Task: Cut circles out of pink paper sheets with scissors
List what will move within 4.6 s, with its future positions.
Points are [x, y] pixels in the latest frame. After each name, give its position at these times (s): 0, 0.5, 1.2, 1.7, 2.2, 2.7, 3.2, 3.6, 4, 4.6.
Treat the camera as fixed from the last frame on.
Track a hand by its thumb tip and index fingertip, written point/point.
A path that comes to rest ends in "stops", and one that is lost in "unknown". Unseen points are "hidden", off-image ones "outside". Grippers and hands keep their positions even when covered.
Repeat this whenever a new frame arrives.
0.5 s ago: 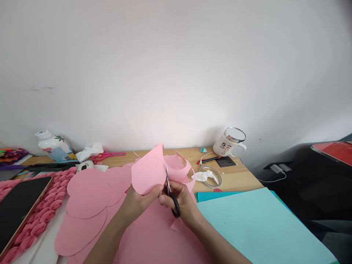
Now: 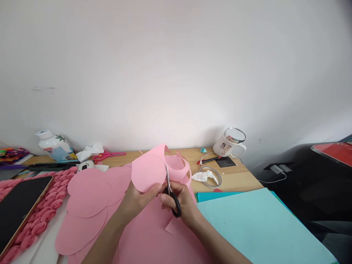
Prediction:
left hand: [161, 183]/[162, 182] [160, 183]/[160, 186] [161, 185]/[160, 180] [161, 184]/[159, 183] [162, 183]/[161, 179] [162, 184]/[161, 185] [161, 185]/[158, 188] [159, 181]/[154, 191] [161, 185]/[160, 176] [161, 185]/[159, 185]

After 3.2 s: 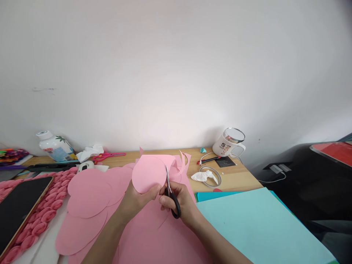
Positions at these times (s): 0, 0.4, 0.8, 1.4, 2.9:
left hand: [161, 185]/[158, 188] [159, 181]/[154, 191] [161, 185]/[160, 176] [161, 185]/[159, 185] [161, 185]/[155, 190]

